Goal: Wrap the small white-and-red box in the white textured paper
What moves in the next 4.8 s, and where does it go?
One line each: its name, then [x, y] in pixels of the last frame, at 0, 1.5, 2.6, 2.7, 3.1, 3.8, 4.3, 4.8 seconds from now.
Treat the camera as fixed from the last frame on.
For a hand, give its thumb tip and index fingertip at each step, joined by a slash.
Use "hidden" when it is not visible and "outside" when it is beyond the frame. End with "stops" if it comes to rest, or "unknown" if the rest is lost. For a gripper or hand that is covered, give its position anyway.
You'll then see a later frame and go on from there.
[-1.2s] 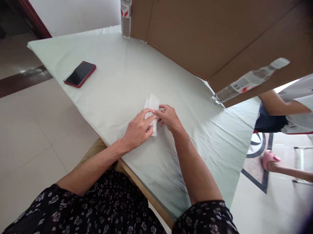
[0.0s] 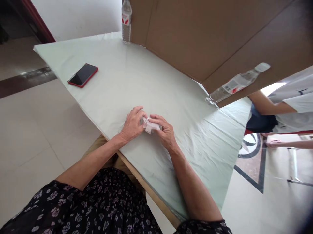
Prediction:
small white-and-red box: hidden [146, 128] [147, 123] [146, 123] [145, 123] [147, 122] [148, 121] [148, 119]
white textured paper: [150, 125] [147, 125] [147, 122] [146, 123] [145, 122] [147, 122] [148, 121] [148, 119]
left hand: [146, 123]/[147, 118] [148, 122]/[149, 121] [146, 121]/[147, 113] [145, 120]/[147, 113] [144, 119]/[148, 113] [144, 119]/[148, 112] [142, 117]/[145, 109] [140, 118]/[143, 109]
right hand: [151, 125]/[148, 121] [148, 124]/[148, 120] [149, 115]/[147, 116] [149, 117]/[147, 118] [149, 124]/[145, 122] [149, 124]/[150, 118] [146, 126]/[148, 112] [145, 126]/[152, 110]

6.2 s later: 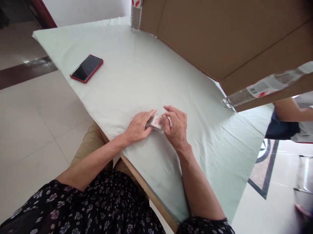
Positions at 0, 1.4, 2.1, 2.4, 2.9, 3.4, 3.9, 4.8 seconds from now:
small white-and-red box: [156, 122] [163, 124] [163, 124] [163, 124] [163, 124] [163, 124] [164, 125] [202, 132]
white textured paper: [156, 122] [157, 121] [163, 112] [162, 111] [162, 112] [160, 120] [158, 124] [157, 122]
left hand: [150, 126]/[157, 110] [152, 121]/[157, 112] [140, 111]/[140, 113] [136, 110]/[137, 106] [151, 120]/[148, 103] [149, 124]/[144, 128] [144, 138]/[138, 141] [142, 137]/[148, 117]
right hand: [164, 115]/[160, 116] [164, 119]/[165, 124] [178, 112]/[175, 116] [189, 114]/[190, 111] [174, 120]/[171, 116] [168, 135]/[168, 141] [163, 126]/[164, 116] [155, 135]/[161, 120]

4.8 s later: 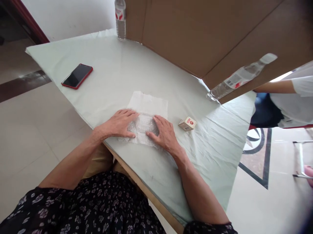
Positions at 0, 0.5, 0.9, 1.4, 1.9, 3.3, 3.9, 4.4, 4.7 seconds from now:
small white-and-red box: [188, 124] [188, 124] [187, 122] [163, 117] [146, 120] [147, 118] [148, 120] [147, 122] [147, 123]
white textured paper: [146, 118] [146, 118] [146, 118] [146, 118] [146, 118] [146, 110] [149, 111] stops
left hand: [134, 134]/[138, 116] [139, 134]/[141, 117] [138, 134]/[141, 116] [138, 134]/[141, 114] [138, 134]/[142, 113] [140, 127]/[141, 119] [146, 118]/[142, 121] stops
right hand: [146, 131]/[150, 117] [146, 132]/[150, 118] [177, 124]/[186, 112] [161, 122]/[163, 113] [148, 125]/[146, 116] [153, 122]/[152, 124] [150, 119]/[152, 123] stops

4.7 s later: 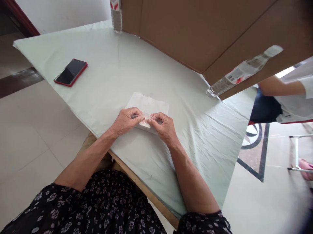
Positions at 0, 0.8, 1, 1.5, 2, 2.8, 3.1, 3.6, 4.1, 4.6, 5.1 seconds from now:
white textured paper: [148, 110] [147, 109] [147, 110] [145, 110] [147, 109] [151, 109] [151, 109] [153, 112] [154, 116] [153, 114] [152, 112]
left hand: [144, 118]/[141, 120] [139, 118]/[138, 115] [128, 117]/[130, 111] [129, 117]/[121, 112] [133, 118]/[128, 120] [139, 115]/[137, 115] [138, 113]/[135, 114] [138, 120]/[145, 120] [145, 122]/[147, 121] stops
right hand: [148, 119]/[151, 122] [146, 125]/[142, 124] [143, 125]/[141, 123] [141, 124]/[140, 121] [140, 124]/[140, 122] [139, 127]/[141, 119] [142, 125]/[141, 122] [151, 124]/[146, 123] [163, 126]/[166, 122] [156, 121]/[165, 109] [151, 116]/[163, 104]

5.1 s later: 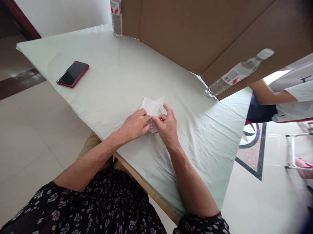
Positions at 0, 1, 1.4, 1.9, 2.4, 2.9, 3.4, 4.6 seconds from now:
white textured paper: [153, 112] [149, 113] [149, 112] [149, 111] [148, 117] [146, 127] [145, 125] [146, 121]
left hand: [148, 123]/[149, 122] [146, 122]/[149, 116] [146, 122]/[152, 120] [147, 122]/[153, 119] [145, 122]/[143, 110] [142, 130]/[145, 119] [147, 122]/[144, 119] [146, 127]/[146, 108]
right hand: [152, 116]/[163, 104] [156, 117]/[157, 104] [156, 112]/[154, 105] [148, 106]/[151, 108] [149, 114]/[146, 116] [147, 134]/[144, 123] [150, 120]/[147, 123] [154, 114]/[150, 111]

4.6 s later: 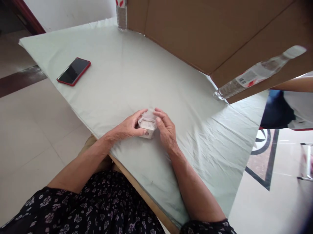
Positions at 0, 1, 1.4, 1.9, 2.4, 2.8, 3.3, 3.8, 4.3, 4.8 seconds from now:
small white-and-red box: [147, 131] [146, 129] [144, 129] [145, 126] [144, 124] [146, 124] [145, 125] [146, 123] [142, 132] [143, 130]
left hand: [147, 131]/[148, 110] [147, 126]/[146, 109] [147, 119]/[148, 112] [141, 116]/[144, 110] [138, 131]/[143, 107] [140, 131]/[145, 108] [139, 131]/[144, 108] [139, 130]/[146, 106] [145, 130]/[145, 115] [144, 119]/[146, 111]
right hand: [157, 118]/[152, 113] [149, 116]/[150, 117] [149, 123]/[146, 123] [149, 132]/[155, 118] [143, 133]/[153, 111] [146, 132]/[151, 115] [150, 125]/[148, 121] [153, 114]/[149, 116] [163, 95]/[160, 98] [166, 95]/[164, 99]

